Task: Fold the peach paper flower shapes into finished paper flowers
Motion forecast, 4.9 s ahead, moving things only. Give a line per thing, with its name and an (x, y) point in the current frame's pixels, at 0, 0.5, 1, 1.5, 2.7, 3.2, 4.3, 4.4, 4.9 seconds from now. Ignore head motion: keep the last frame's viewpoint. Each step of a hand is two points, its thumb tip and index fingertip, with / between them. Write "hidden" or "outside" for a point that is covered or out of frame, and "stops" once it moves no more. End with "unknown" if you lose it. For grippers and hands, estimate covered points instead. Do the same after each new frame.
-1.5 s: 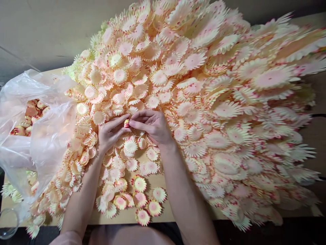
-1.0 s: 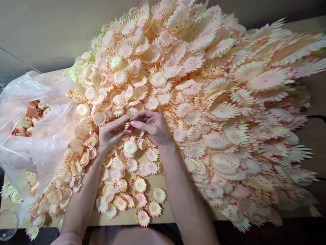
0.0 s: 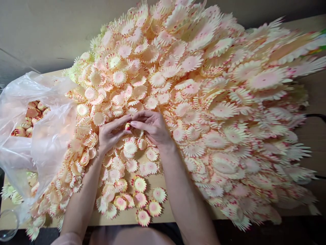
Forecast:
small stack of peach paper flower shapes: (128, 127) (127, 127) (128, 126) (127, 124) (123, 120) (126, 120) (124, 124) (125, 124) (127, 119)
left hand: (132, 134)/(131, 116) (131, 134)/(131, 117) (132, 134)/(130, 116) (132, 131)/(129, 116) (120, 119)/(116, 117) (126, 124)/(123, 119) (117, 119)/(115, 118) (116, 120)/(118, 121) (120, 126)/(129, 121)
right hand: (131, 124)/(133, 120) (130, 125)/(132, 121) (130, 127)/(131, 122) (130, 124)/(134, 120) (128, 125)/(130, 120) (125, 125)/(125, 125) (127, 130)/(130, 131) (127, 130)/(131, 131) (122, 127)/(124, 127)

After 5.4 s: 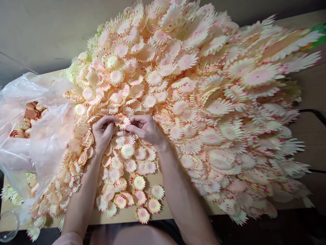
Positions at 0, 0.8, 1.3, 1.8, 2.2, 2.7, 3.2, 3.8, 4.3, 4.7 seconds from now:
small stack of peach paper flower shapes: (124, 122) (128, 122) (126, 122) (125, 126) (122, 126) (123, 124) (119, 128) (120, 129) (120, 124) (113, 121)
left hand: (111, 124)/(118, 122) (121, 121)/(125, 119) (120, 121)/(121, 117) (120, 121)/(120, 119) (117, 120)/(115, 119) (120, 121)/(113, 116) (115, 115)/(115, 114) (113, 114)/(114, 114) (122, 118)/(118, 110) (109, 113)/(109, 114)
right hand: (124, 127)/(128, 131) (124, 127)/(129, 130) (122, 123)/(131, 130) (123, 127)/(133, 133) (122, 126)/(128, 132) (124, 128)/(125, 134) (119, 129)/(121, 135) (120, 135)/(126, 141) (120, 127)/(123, 130) (118, 134)/(125, 138)

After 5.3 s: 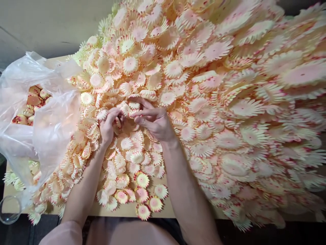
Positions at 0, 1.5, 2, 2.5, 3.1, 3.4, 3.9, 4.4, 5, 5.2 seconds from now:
small stack of peach paper flower shapes: (118, 120) (131, 120) (129, 120) (126, 121) (132, 118) (134, 117) (132, 115) (134, 118) (133, 119) (131, 118)
left hand: (118, 108)/(122, 116) (134, 116)/(126, 112) (134, 114)/(129, 108) (135, 115)/(127, 105) (135, 114)/(130, 107) (134, 115)/(131, 109) (131, 114)/(130, 109) (133, 115)/(134, 112) (138, 118)/(133, 116) (133, 114)/(127, 115)
right hand: (134, 121)/(131, 118) (133, 120)/(136, 117) (130, 121)/(133, 118) (127, 125)/(131, 119) (131, 117)/(133, 123) (131, 116)/(137, 126) (130, 116)/(130, 105) (131, 114)/(134, 107) (130, 117)/(132, 109) (127, 121)/(131, 109)

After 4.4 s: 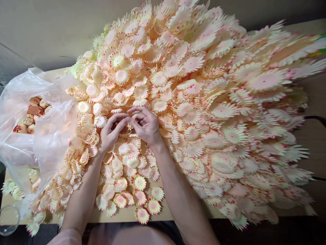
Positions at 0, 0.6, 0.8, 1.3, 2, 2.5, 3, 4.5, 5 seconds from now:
left hand: (128, 121)/(129, 118) (132, 123)/(129, 121) (128, 120)/(123, 121) (132, 125)/(130, 126) (130, 123)/(127, 123) (127, 119)/(125, 122) (130, 123)/(119, 118) (135, 126)/(121, 129) (134, 127)/(118, 133)
right hand: (126, 120)/(129, 114) (125, 122)/(127, 115) (123, 126)/(126, 115) (127, 124)/(128, 114) (127, 121)/(132, 113) (125, 125)/(127, 112) (125, 125)/(124, 115) (129, 120)/(135, 116) (130, 121)/(138, 116)

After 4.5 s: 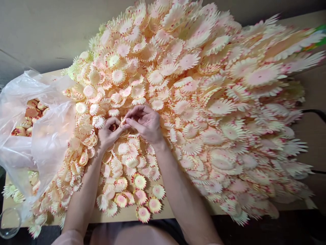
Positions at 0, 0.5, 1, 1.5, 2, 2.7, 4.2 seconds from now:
small stack of peach paper flower shapes: (123, 122) (125, 123) (125, 126) (123, 121) (120, 124) (123, 122) (130, 114)
left hand: (133, 125)/(120, 129) (132, 126)/(117, 133) (132, 127)/(118, 135) (126, 120)/(121, 123) (120, 118)/(117, 128) (129, 121)/(118, 131) (135, 131)/(125, 123)
right hand: (126, 120)/(132, 116) (127, 121)/(135, 116) (135, 110)/(142, 110) (126, 120)/(127, 118) (122, 127)/(123, 116) (122, 123)/(126, 118) (131, 112)/(133, 112)

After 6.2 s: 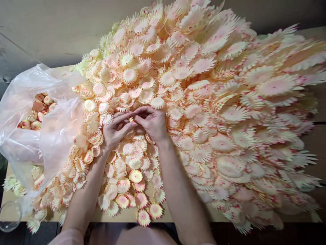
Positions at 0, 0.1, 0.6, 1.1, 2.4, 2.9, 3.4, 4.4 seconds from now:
left hand: (136, 125)/(133, 114) (137, 127)/(133, 113) (134, 123)/(131, 115) (132, 123)/(127, 114) (133, 122)/(130, 112) (133, 122)/(130, 112) (133, 122)/(129, 112) (123, 115)/(123, 114)
right hand: (131, 115)/(134, 114) (131, 115)/(134, 114) (135, 111)/(135, 113) (136, 112)/(135, 113) (136, 120)/(137, 115) (136, 121)/(137, 116) (136, 121)/(136, 116) (133, 118)/(137, 116)

